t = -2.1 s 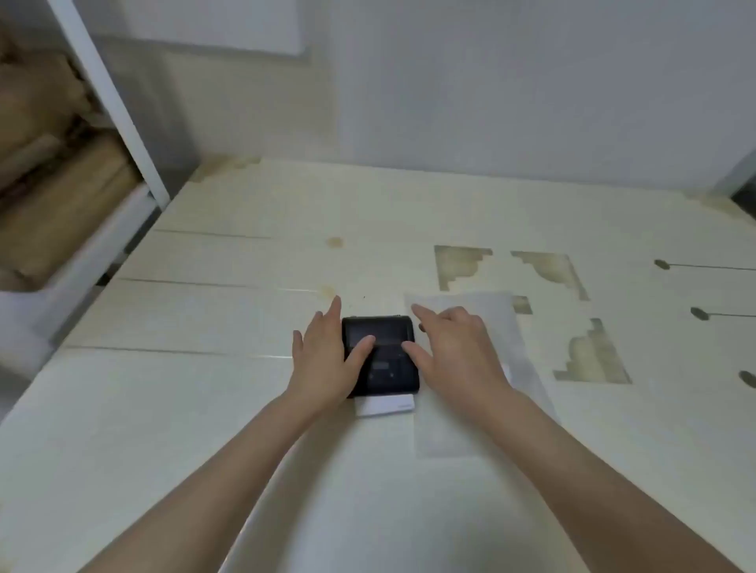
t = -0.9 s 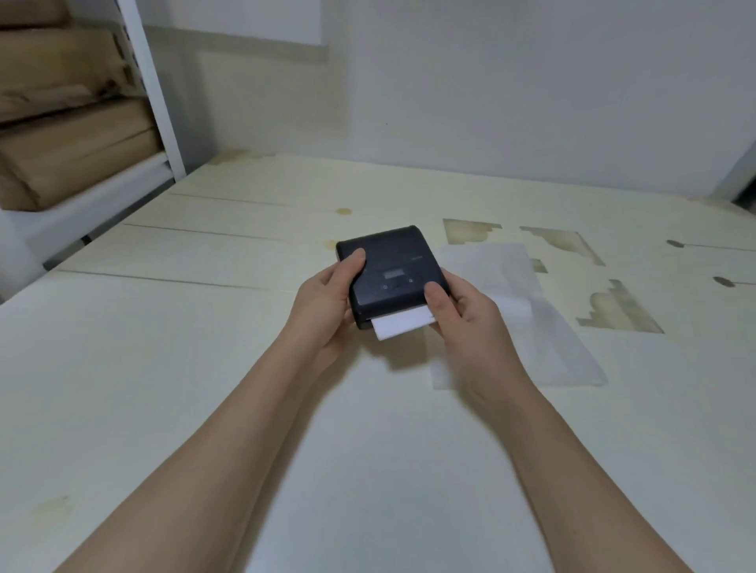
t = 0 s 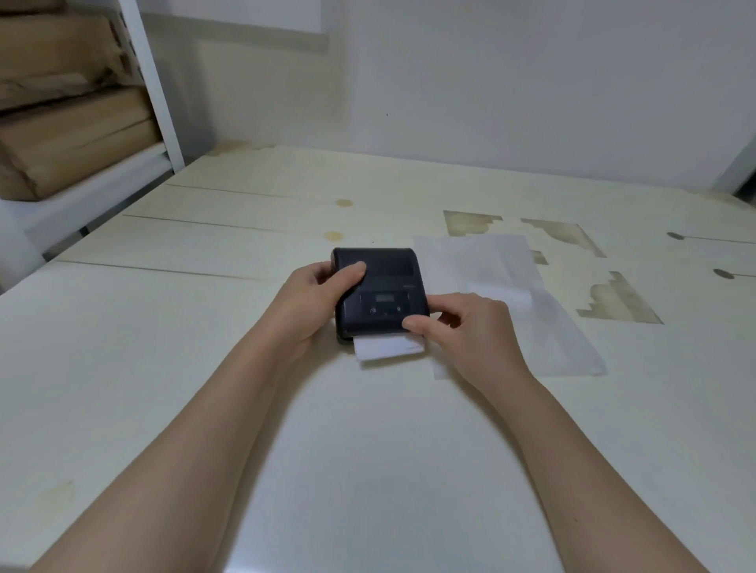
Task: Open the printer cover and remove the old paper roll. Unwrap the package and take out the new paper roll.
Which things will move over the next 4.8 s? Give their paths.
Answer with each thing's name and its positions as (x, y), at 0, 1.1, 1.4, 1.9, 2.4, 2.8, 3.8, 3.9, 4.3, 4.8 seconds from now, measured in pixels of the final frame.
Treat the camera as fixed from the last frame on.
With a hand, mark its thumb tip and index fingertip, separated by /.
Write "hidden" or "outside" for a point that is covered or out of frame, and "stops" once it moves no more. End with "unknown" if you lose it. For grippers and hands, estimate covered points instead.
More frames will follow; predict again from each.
black portable printer: (380, 293) (385, 296) (382, 276) (381, 277) (378, 264) (378, 259) (372, 260) stops
old white paper strip: (389, 346) (383, 323) (383, 323) (394, 328) (384, 308) (437, 266) (671, 318) stops
translucent plastic bag: (502, 305) (502, 305) (502, 305) (502, 305) (502, 305) (502, 305) (502, 305) (495, 296) (502, 292) (515, 292)
left hand: (363, 263)/(368, 276) (368, 262)/(352, 225) (359, 187)/(375, 231) (347, 182)/(373, 227) (341, 224)/(352, 255) (364, 243)/(330, 224) (537, 323)/(535, 328) (560, 327)/(553, 322) (565, 326)/(561, 322) (481, 305)/(478, 311)
right hand: (410, 315)/(407, 303) (437, 274)/(451, 239) (421, 287)/(452, 238) (386, 374)/(382, 310) (406, 324)/(383, 303) (478, 281)/(464, 258) (588, 340)/(578, 328) (592, 328)/(581, 321) (590, 321)/(583, 322) (637, 322)/(632, 323)

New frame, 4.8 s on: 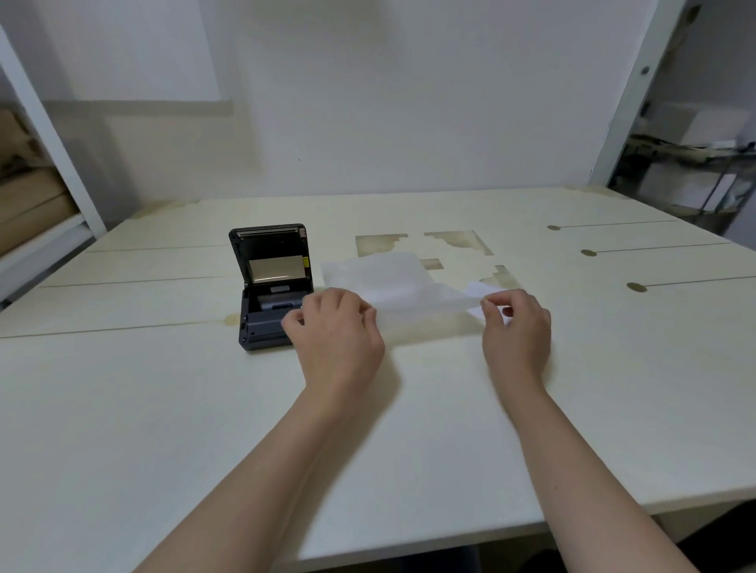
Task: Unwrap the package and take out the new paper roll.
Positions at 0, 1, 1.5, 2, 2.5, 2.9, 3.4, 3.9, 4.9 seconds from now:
translucent plastic bag: (392, 295) (412, 291) (415, 284) (418, 295) (412, 290) (411, 292) (407, 288) (407, 288) (423, 288)
new white paper roll: hidden hidden hidden (403, 309) (409, 314) (400, 290) (403, 277) (398, 278) (368, 267)
left hand: (360, 311)/(362, 316) (397, 265)/(382, 239) (400, 257)/(402, 233) (418, 323)/(404, 297) (420, 345)/(397, 302) (351, 244)/(397, 282) (389, 272)/(388, 257) (388, 289)/(389, 277) (361, 270)/(359, 259)
right hand: (491, 303)/(488, 304) (417, 259)/(418, 269) (429, 270)/(443, 255) (401, 291)/(411, 294) (402, 328)/(406, 299) (402, 306)/(397, 277) (400, 295)/(404, 260) (399, 288)/(403, 272) (434, 313)/(442, 306)

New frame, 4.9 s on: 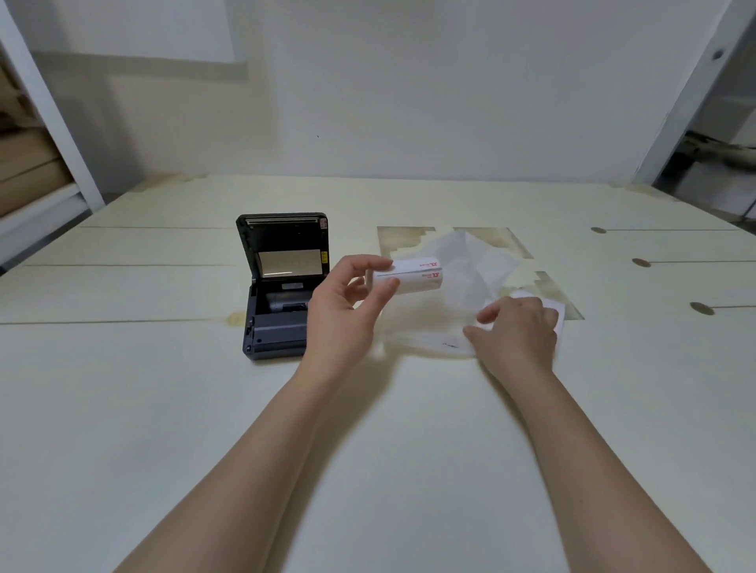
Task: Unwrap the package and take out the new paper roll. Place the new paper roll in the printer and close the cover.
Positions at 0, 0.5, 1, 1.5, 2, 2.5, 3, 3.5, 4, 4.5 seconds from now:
new white paper roll: (405, 275) (320, 283) (283, 287) (288, 299) (288, 300) (290, 300) (296, 298) (302, 306) (295, 313) (294, 319)
left hand: (393, 276)/(394, 264) (306, 285)/(306, 270) (272, 293)/(270, 261) (275, 298)/(280, 284) (280, 293)/(280, 280) (293, 359)/(284, 280) (298, 352)/(295, 289) (301, 340)/(299, 298) (291, 342)/(291, 290) (291, 339)/(264, 268)
right hand: (469, 327)/(478, 318) (342, 279)/(334, 258) (319, 275)/(307, 277) (307, 290)/(302, 296) (313, 293)/(303, 293) (318, 299)/(302, 284) (319, 297)/(311, 306) (325, 325)/(316, 332) (325, 341)/(319, 350) (326, 249)/(340, 209)

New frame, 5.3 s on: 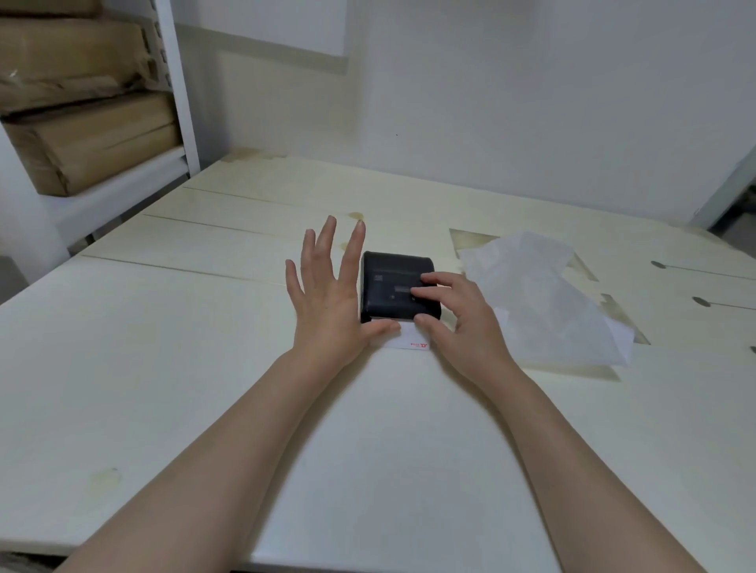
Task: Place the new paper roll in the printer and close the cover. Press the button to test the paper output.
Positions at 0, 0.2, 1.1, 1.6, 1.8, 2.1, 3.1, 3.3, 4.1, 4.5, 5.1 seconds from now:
black portable printer: (398, 287) (398, 288) (403, 288) (389, 254) (391, 245) (395, 267) (377, 284) (367, 271) (401, 267) (398, 267) (392, 261)
new white paper roll: (404, 336) (405, 335) (399, 342) (337, 266) (333, 247) (351, 231) hidden hidden (392, 317) (393, 321) (388, 316)
left hand: (402, 323)/(358, 225) (393, 326)/(393, 266) (381, 306)/(370, 271) (376, 276)/(362, 267) (362, 260)/(357, 254) (357, 256)/(361, 253) (326, 248)/(334, 264) (318, 249)/(312, 268) (389, 286)/(370, 263) (393, 288)/(366, 253) (386, 284)/(357, 245)
right hand: (420, 315)/(412, 291) (425, 293)/(414, 286) (420, 256)/(448, 244) (420, 256)/(402, 263) (456, 234)/(429, 242) (449, 245)/(419, 256) (425, 243)/(392, 272) (380, 274)/(398, 273) (438, 261)/(425, 254) (437, 259)/(428, 249) (418, 269)/(414, 236)

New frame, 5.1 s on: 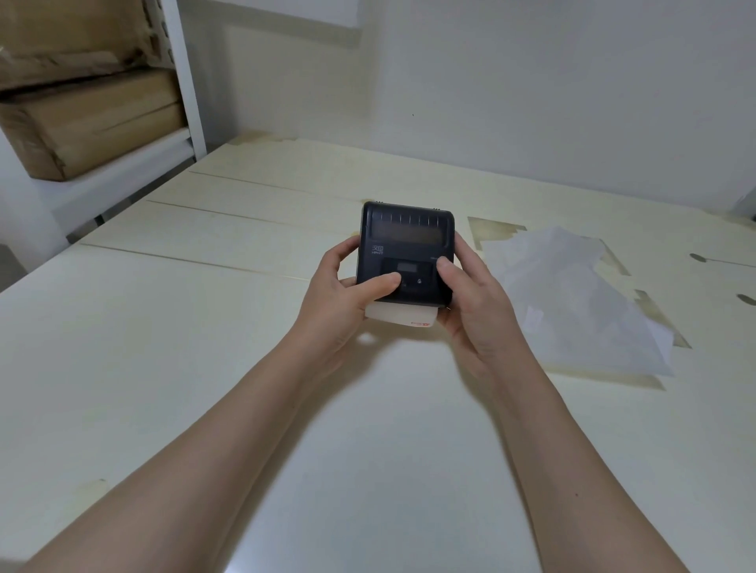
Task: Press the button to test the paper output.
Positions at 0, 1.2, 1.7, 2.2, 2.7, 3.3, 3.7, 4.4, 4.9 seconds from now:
black portable printer: (406, 254) (405, 253) (406, 253) (412, 251) (413, 249) (410, 246) (397, 237) (366, 251) (370, 260)
new white paper roll: (402, 314) (401, 312) (401, 312) (405, 311) (406, 308) (406, 304) (396, 299) (383, 320) (381, 331)
left hand: (399, 279)/(368, 236) (398, 279)/(368, 235) (399, 280)/(368, 235) (391, 266)/(371, 232) (388, 260)/(376, 229) (384, 253)/(375, 233) (370, 243)/(370, 230) (355, 251)/(341, 240) (354, 254)/(351, 245)
right hand: (436, 263)/(432, 226) (430, 269)/(435, 229) (430, 270)/(430, 228) (425, 280)/(437, 227) (426, 279)/(443, 227) (435, 258)/(431, 229) (470, 236)/(442, 226) (458, 250)/(445, 249) (448, 254)/(446, 253)

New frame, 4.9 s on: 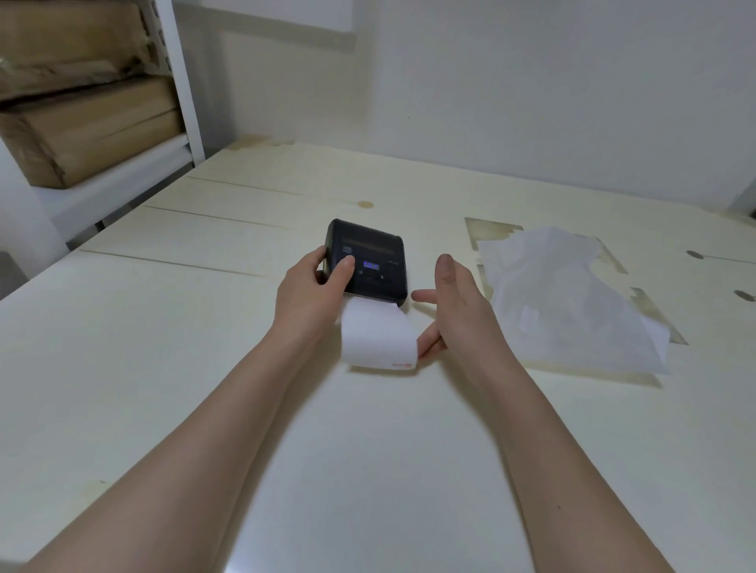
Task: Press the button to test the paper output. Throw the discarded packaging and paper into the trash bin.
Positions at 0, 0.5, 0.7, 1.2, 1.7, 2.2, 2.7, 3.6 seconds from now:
old white paper strip: (656, 339) (656, 339) (656, 329) (655, 308) (644, 350) outside outside outside
translucent plastic bag: (563, 302) (563, 302) (563, 302) (574, 302) (626, 346) outside outside outside
new white paper roll: (378, 332) (361, 332) (354, 332) (354, 332) (354, 332) (354, 332) (354, 332) hidden
left hand: (350, 256)/(347, 247) (397, 259)/(369, 220) (487, 266)/(457, 220) (547, 310)/(494, 261) (589, 346)/(540, 279) outside outside outside
right hand: (442, 255)/(441, 254) (582, 256)/(566, 244) (700, 308)/(694, 285) (672, 322)/(713, 304) (673, 362)/(663, 356) outside outside outside

